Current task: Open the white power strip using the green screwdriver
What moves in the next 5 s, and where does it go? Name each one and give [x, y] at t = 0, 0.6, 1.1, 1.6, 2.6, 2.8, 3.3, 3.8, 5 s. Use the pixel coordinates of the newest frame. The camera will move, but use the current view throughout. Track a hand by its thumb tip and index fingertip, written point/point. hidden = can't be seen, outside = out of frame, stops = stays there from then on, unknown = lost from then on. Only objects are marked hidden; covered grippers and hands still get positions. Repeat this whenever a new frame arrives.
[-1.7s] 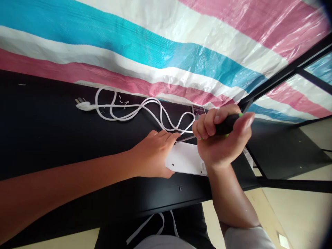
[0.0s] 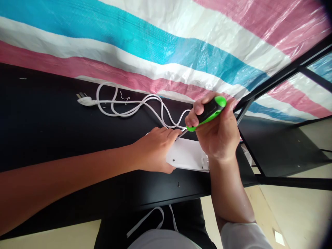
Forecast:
green and black screwdriver: [202, 117] [270, 113] [227, 121] [212, 145] [216, 157] [206, 152] [214, 156] [241, 123] [171, 104]
white power strip back cover: [177, 153] [178, 151] [175, 149] [175, 149] [181, 150] [181, 150] [184, 152] [185, 154] [180, 152]
left hand: [172, 164]/[180, 134] [172, 162]/[181, 130] [169, 162]/[181, 133] [168, 163]/[181, 133] [167, 162]/[182, 132] [168, 163]/[182, 133] [161, 163]/[171, 132] [162, 164]/[170, 129] [161, 162]/[166, 126]
right hand: [235, 96]/[204, 103] outside/[323, 97] [241, 96]/[242, 108] [198, 144]/[204, 137] [198, 166]/[200, 141] [192, 169]/[191, 139] [200, 166]/[200, 143] [286, 62]/[251, 109] [196, 66]/[167, 88]

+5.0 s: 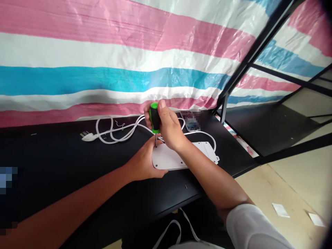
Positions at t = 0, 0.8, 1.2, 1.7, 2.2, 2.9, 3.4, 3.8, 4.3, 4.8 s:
green and black screwdriver: [155, 122] [210, 104] [313, 102] [167, 160] [146, 148] [192, 171] [198, 187] [197, 189] [163, 151] [175, 122]
white power strip back cover: [179, 156] [181, 154] [170, 142] [110, 183] [91, 189] [100, 182] [99, 184] [98, 184] [99, 183] [95, 188]
white power strip socket body with cord: [182, 167] [181, 166] [186, 159] stops
left hand: [165, 171]/[161, 138] [165, 167]/[163, 134] [153, 161]/[144, 127] [80, 222]/[65, 197] [31, 221]/[44, 218] [57, 203]/[49, 189] [78, 197]/[65, 186] [85, 199]/[74, 187] [77, 204]/[70, 195] outside/[202, 235]
right hand: [161, 98]/[150, 112] [233, 75]/[221, 83] outside [160, 168]/[153, 154] [133, 159]/[135, 155] [178, 181]/[183, 176] [191, 189]/[188, 189] [194, 190]/[189, 189] [160, 159]/[163, 158] [166, 129]/[171, 130]

